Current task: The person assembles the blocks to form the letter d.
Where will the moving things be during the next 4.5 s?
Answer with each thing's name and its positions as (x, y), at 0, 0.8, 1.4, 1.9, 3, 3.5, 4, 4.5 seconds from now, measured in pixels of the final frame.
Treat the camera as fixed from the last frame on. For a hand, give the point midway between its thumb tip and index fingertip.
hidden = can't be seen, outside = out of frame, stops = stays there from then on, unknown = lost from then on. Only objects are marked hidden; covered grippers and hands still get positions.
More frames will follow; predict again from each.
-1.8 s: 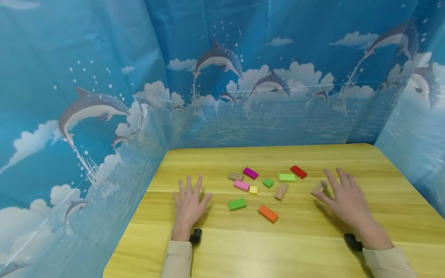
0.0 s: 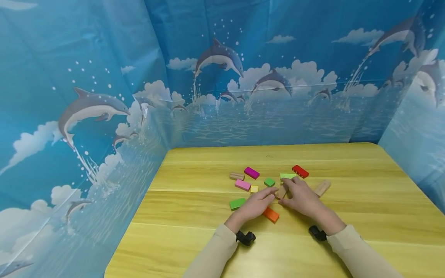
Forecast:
plain wooden block: (281, 192) (282, 194) (289, 199) (292, 210) (295, 215) stops
left hand: (283, 190) (285, 195) (291, 202) (296, 215) (299, 223) unknown
right hand: (286, 190) (287, 191) (294, 197) (297, 208) (299, 215) (303, 207) (309, 190) (321, 179)

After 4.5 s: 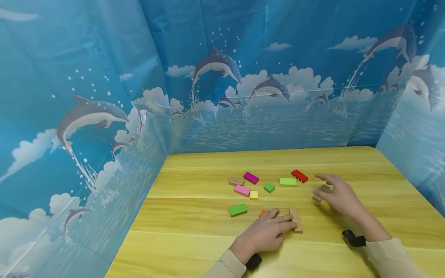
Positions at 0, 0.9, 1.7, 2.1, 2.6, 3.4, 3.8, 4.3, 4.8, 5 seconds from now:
plain wooden block: (321, 193) (321, 192) (320, 192) (317, 191) (309, 193) (296, 193) (290, 197) stops
right hand: (320, 183) (324, 190) (322, 189) (322, 186) (315, 187) (301, 188) (295, 192) (294, 193) (293, 197) (293, 197)

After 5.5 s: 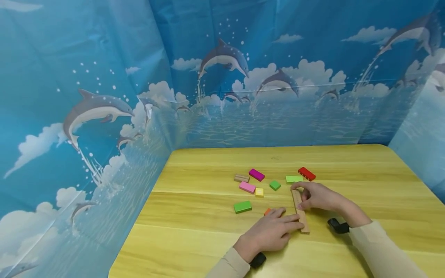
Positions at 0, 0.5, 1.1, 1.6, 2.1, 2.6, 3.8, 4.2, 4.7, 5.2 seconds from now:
left hand: (305, 229) (307, 228) (310, 218) (314, 218) (314, 219) (315, 221) unknown
right hand: (300, 197) (302, 178) (302, 172) (301, 175) (301, 179) (302, 179) (300, 177) (300, 178) stops

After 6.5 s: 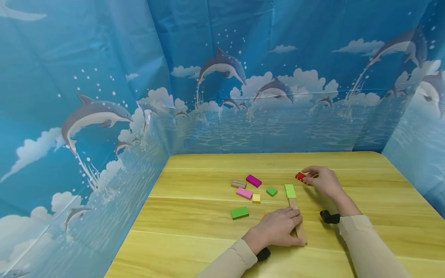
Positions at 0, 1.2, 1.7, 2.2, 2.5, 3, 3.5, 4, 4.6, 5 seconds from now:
red block: (302, 178) (303, 179) (302, 181) (302, 182) (301, 181) (297, 176) (290, 176) (288, 177) stops
right hand: (309, 175) (314, 180) (310, 179) (306, 177) (305, 177) (302, 172) (296, 173) (293, 175) stops

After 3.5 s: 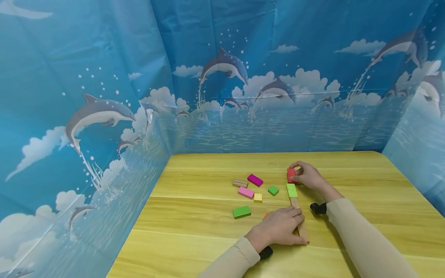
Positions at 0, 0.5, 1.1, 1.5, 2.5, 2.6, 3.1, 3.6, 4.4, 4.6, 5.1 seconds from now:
left hand: (313, 230) (313, 230) (313, 230) (313, 229) (301, 213) (296, 207) (271, 183) (264, 177) (264, 180) (265, 180) (262, 182)
right hand: (297, 173) (294, 174) (294, 175) (294, 176) (297, 179) (299, 182) (301, 196) (301, 210) (302, 217) unknown

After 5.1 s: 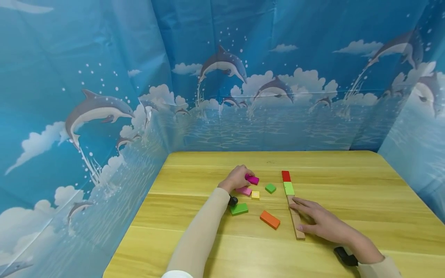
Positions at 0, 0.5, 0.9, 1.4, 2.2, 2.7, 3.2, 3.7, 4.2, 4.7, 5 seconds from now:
magenta block: (252, 180) (256, 179) (263, 181) (270, 185) (277, 193) stops
small green square block: (270, 188) (270, 188) (270, 188) (274, 192) (283, 200) stops
left hand: (260, 181) (263, 181) (270, 183) (277, 186) (284, 194) (286, 194) (286, 194) (287, 194) (282, 189) (268, 182) (260, 179)

